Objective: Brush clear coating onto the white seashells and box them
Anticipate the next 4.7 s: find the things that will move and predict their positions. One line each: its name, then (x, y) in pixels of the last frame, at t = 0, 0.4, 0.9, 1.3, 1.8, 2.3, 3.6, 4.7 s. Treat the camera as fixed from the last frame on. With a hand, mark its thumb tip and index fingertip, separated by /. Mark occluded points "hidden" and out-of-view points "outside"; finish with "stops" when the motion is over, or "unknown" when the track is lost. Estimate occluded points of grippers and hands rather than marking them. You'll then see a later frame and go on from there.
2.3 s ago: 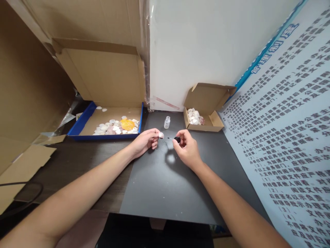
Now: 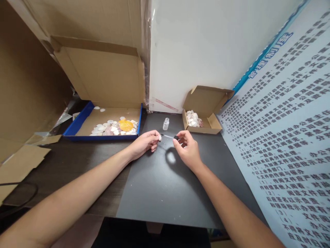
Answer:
black-capped applicator brush: (174, 138) (174, 136) (172, 138) (174, 135) (172, 138) (173, 139) (171, 141) (166, 143)
left hand: (162, 138)/(159, 140) (160, 136)/(158, 138) (161, 136)/(158, 138) (160, 133)/(158, 137) (161, 133)/(158, 138) (161, 134)/(158, 138) (160, 133)/(156, 136) (158, 132)/(153, 136)
right hand: (173, 140)/(177, 138) (177, 140)/(175, 135) (176, 140)/(173, 137) (177, 139)/(174, 135) (177, 141)/(174, 139) (176, 143)/(173, 140) (174, 144)/(171, 143) (167, 147)/(167, 147)

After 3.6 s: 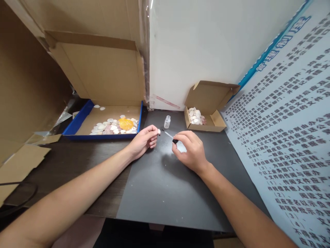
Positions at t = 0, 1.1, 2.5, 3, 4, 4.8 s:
black-capped applicator brush: (173, 139) (167, 142) (165, 144) stops
right hand: (176, 142)/(172, 141) (168, 146)/(168, 146) (165, 149)/(166, 146) stops

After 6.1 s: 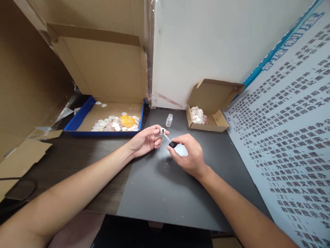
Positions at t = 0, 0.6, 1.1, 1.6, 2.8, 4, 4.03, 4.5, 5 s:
small white seashell: (162, 131) (164, 132) (163, 131) (165, 132) (167, 134) stops
black-capped applicator brush: (171, 143) (172, 144) (172, 141) (176, 139) (177, 141) (176, 145) (176, 145) (178, 142) (178, 140)
left hand: (161, 131)/(161, 132) (163, 132)/(168, 129) (163, 130)/(166, 130) (164, 134)/(169, 131) (166, 135)/(170, 134) stops
right hand: (170, 146)/(172, 143) (171, 147)/(173, 144) (170, 145)/(175, 142) (175, 144)/(177, 140) (178, 143)/(179, 141) (177, 146)/(177, 145) (177, 146)/(178, 145) (178, 144)/(180, 143) (179, 143)/(181, 141)

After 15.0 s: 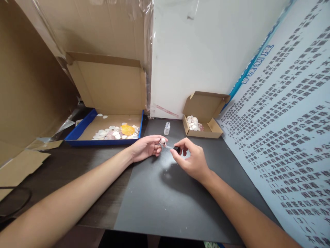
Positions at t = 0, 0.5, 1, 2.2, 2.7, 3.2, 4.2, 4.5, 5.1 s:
right hand: (173, 150)/(177, 148) (173, 150)/(177, 149) (174, 149)/(177, 148) (173, 150)/(175, 148) (175, 149)/(178, 148) (177, 144)/(180, 146) (176, 146)/(179, 146) stops

